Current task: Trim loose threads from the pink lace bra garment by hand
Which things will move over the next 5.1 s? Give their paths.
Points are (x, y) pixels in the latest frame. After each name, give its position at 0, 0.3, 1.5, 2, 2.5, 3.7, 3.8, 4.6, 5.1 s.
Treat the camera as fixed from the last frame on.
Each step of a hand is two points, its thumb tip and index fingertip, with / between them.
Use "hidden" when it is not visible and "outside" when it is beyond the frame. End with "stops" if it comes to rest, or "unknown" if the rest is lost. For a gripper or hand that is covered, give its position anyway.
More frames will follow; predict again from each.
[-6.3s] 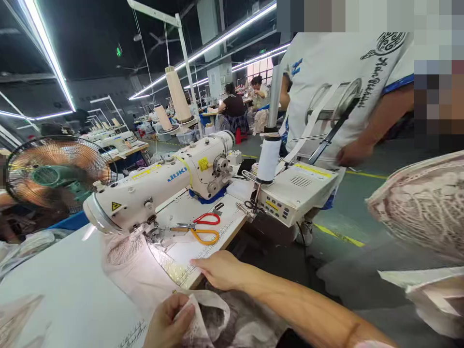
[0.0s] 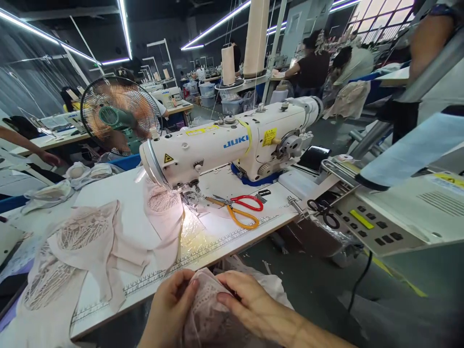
pink lace bra: (207, 311) (194, 298) (196, 305) (198, 309) (193, 313) (186, 300) (186, 303) (180, 301) (182, 305)
left hand: (197, 278)/(198, 284) (190, 265)/(189, 264) (194, 279)/(198, 284) (194, 279)/(194, 290) (194, 279)/(202, 284) (172, 297)/(176, 273) (169, 293)/(175, 272) (165, 285)/(169, 281) (162, 286)/(173, 278)
right hand: (220, 298)/(211, 292) (209, 289)/(201, 257) (216, 304)/(195, 286) (214, 314)/(196, 276) (218, 309)/(196, 278) unknown

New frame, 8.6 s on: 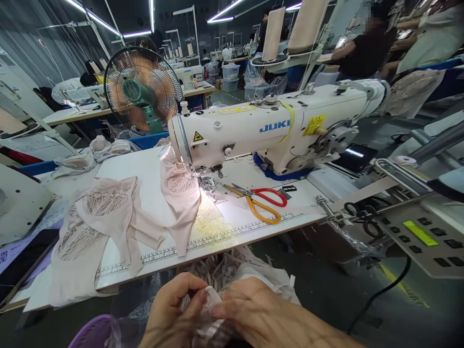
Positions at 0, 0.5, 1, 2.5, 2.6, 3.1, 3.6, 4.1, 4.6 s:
pink lace bra: (208, 319) (211, 321) (216, 325) (216, 316) (216, 316) (219, 316) (227, 317) stops
left hand: (201, 289)/(206, 298) (200, 292)/(202, 304) (208, 292)/(211, 303) (208, 288)/(211, 301) (208, 288)/(211, 300) (211, 288)/(213, 301) (212, 284)/(211, 294) (214, 281)/(211, 291) (212, 280)/(210, 291)
right hand: (232, 316)/(215, 318) (229, 309)/(212, 292) (220, 293)/(218, 302) (222, 292)/(213, 294) (221, 291)/(212, 293) (220, 293)/(216, 299) (220, 284)/(218, 289) (216, 290)/(215, 284) (217, 287)/(217, 285)

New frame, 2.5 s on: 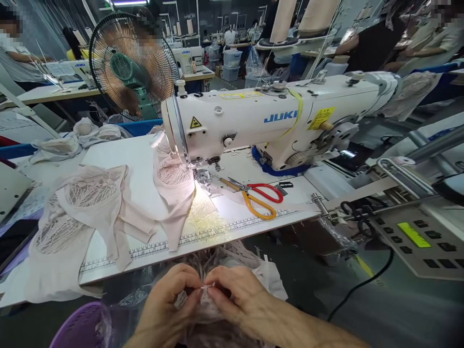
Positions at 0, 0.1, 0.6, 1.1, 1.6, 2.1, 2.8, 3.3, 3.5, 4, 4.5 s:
pink lace bra: (207, 315) (207, 315) (209, 315) (218, 314) (219, 314) (220, 312) (222, 309) (222, 308) stops
left hand: (199, 286)/(202, 299) (199, 286)/(202, 299) (202, 286)/(203, 299) (203, 281)/(202, 291) (206, 278)/(202, 287) (204, 277)/(201, 288) (208, 277)/(207, 285) (207, 275)/(207, 284) (208, 276)/(208, 284) (211, 277)/(213, 282) (210, 275)/(211, 282)
right hand: (213, 290)/(204, 291) (213, 290)/(203, 290) (212, 290)/(207, 296) (211, 281)/(209, 286) (207, 287)/(206, 280) (208, 284)/(208, 281) (211, 280)/(209, 279) (210, 280)/(208, 276) (210, 278)/(208, 274) (212, 280)/(213, 273) (213, 282)/(213, 274)

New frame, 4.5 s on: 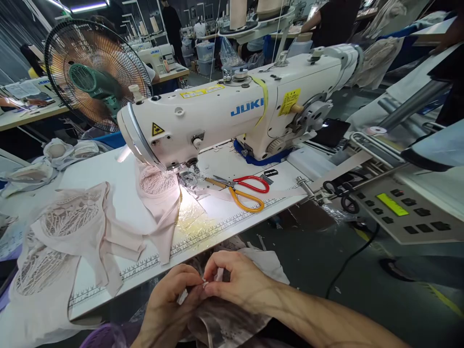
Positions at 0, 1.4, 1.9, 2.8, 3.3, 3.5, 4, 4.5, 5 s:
pink lace bra: (221, 317) (218, 313) (219, 314) (221, 310) (185, 283) (185, 281) (185, 285) (179, 289) (177, 289)
left hand: (203, 286)/(204, 293) (208, 282)/(212, 287) (209, 280)/(212, 288) (208, 273)/(208, 284) (175, 251)/(179, 256) (174, 249)/(177, 253) (170, 288)/(180, 271) (156, 291)/(173, 268) (155, 290)/(168, 268)
right hand: (207, 292)/(205, 284) (219, 285)/(219, 285) (218, 285)/(221, 285) (218, 281)/(217, 277) (195, 275)/(181, 267) (192, 271)/(179, 260) (189, 273)/(176, 260) (181, 278)/(169, 262) (178, 282)/(170, 262)

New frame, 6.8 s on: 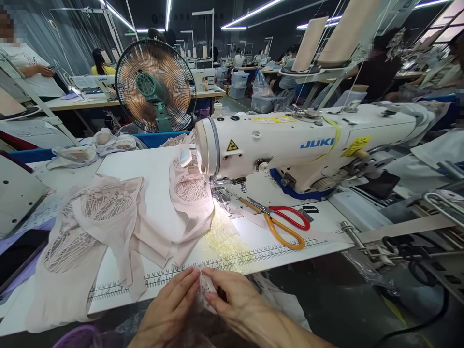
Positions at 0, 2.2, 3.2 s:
pink lace bra: (204, 305) (204, 296) (203, 298)

